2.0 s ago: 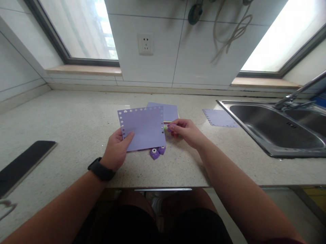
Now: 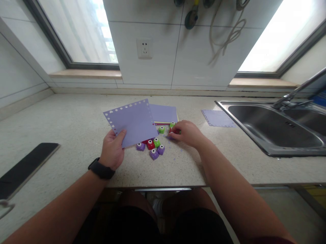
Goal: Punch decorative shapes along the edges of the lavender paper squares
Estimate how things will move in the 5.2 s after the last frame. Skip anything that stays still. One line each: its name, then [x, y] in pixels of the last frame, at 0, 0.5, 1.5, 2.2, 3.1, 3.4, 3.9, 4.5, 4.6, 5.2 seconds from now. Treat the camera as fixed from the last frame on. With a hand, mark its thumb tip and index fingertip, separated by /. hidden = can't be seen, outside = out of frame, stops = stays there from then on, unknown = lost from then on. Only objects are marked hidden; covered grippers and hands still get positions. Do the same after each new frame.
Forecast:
lavender paper square with punched edges: [133, 123] [130, 122] [130, 122] [135, 123] [140, 123] [140, 124] [141, 125] [140, 123] [138, 123] [138, 122]
purple craft punch: [161, 149] [161, 149] [161, 149] [164, 144] [167, 127] [167, 127] [166, 128] [167, 132] stops
left hand: [128, 128]/[125, 124] [126, 128]/[123, 124] [126, 128]/[124, 124] [130, 131]/[127, 125] [136, 134]/[132, 126] stops
right hand: [169, 135]/[173, 135] [188, 113]/[184, 112] [161, 154]/[167, 147] [164, 148]/[165, 144] [165, 131]/[166, 126] [164, 132]/[166, 127] [163, 133]/[165, 126] [163, 131]/[166, 129] [165, 130]/[167, 129] [166, 137]/[166, 132]

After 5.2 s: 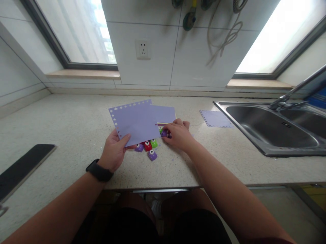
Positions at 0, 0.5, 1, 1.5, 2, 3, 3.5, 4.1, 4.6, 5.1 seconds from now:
purple craft punch: [166, 134] [169, 123] [166, 126] [164, 131] [164, 133] [163, 134] stops
right hand: [164, 137]/[164, 133] [168, 123]/[170, 119] [163, 131]/[165, 125] [161, 136]/[161, 127] [160, 137]/[161, 132] [159, 139]/[160, 135] [159, 140]/[160, 135] [158, 139]/[160, 136] [159, 140]/[163, 135] [159, 140]/[164, 135]

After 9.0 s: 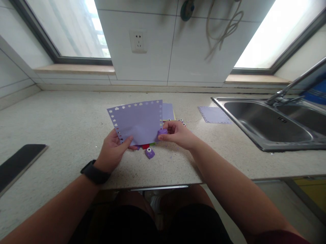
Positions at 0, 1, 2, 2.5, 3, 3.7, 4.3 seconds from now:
lavender paper square with punched edges: [138, 123] [133, 138] [136, 155] [137, 134] [135, 122] [130, 119] [130, 119]
purple craft punch: [162, 134] [164, 135] [167, 138] [163, 136] [170, 126] [163, 134] [163, 138]
left hand: [135, 137]/[130, 128] [136, 140]/[136, 138] [137, 152]/[135, 141] [135, 139]/[135, 138] [134, 135]/[131, 131] [131, 133]/[127, 125] [131, 133]/[127, 125]
right hand: [157, 139]/[164, 134] [160, 144]/[165, 137] [160, 146]/[163, 142] [160, 145]/[163, 136] [166, 127]/[167, 124] [163, 131]/[163, 136] [160, 136]/[165, 139]

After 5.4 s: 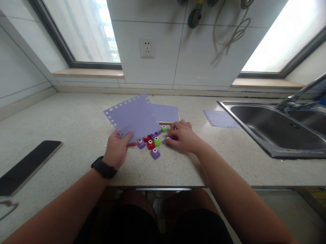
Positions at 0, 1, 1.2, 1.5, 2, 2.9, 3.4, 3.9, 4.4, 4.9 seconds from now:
purple craft punch: hidden [169, 140] [169, 140] [169, 140] [169, 140] [172, 139] [173, 139] [174, 138] [173, 135] hidden
right hand: [165, 141]/[171, 141] [195, 112]/[187, 115] [190, 114]/[182, 119] [192, 111]/[181, 119] [178, 129]/[178, 123] [168, 137]/[169, 130] [173, 132]/[173, 133] [172, 132]/[173, 134] [169, 137]/[172, 134] [158, 143]/[162, 139]

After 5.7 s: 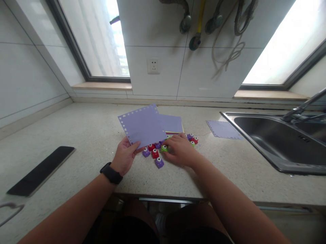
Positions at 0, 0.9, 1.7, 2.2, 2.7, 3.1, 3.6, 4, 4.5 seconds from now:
lavender paper square with punched edges: [143, 127] [142, 150] [151, 154] [161, 159] [169, 169] [151, 131] [157, 114] stops
green craft punch: [165, 148] [178, 132] [177, 133] [178, 135] [181, 133] [188, 122] [187, 121] [185, 122] [184, 124]
left hand: [142, 142]/[138, 135] [140, 145]/[140, 140] [143, 145]/[142, 140] [147, 153]/[151, 148] [154, 165]/[163, 161] [148, 141]/[144, 135] [156, 122]/[151, 119] stops
right hand: [165, 153]/[164, 148] [176, 135]/[177, 129] [180, 130]/[176, 129] [176, 139]/[177, 131] [178, 140]/[180, 130] [189, 122]/[188, 122] [189, 120]/[187, 121] [186, 122]/[184, 122] [185, 123]/[183, 123]

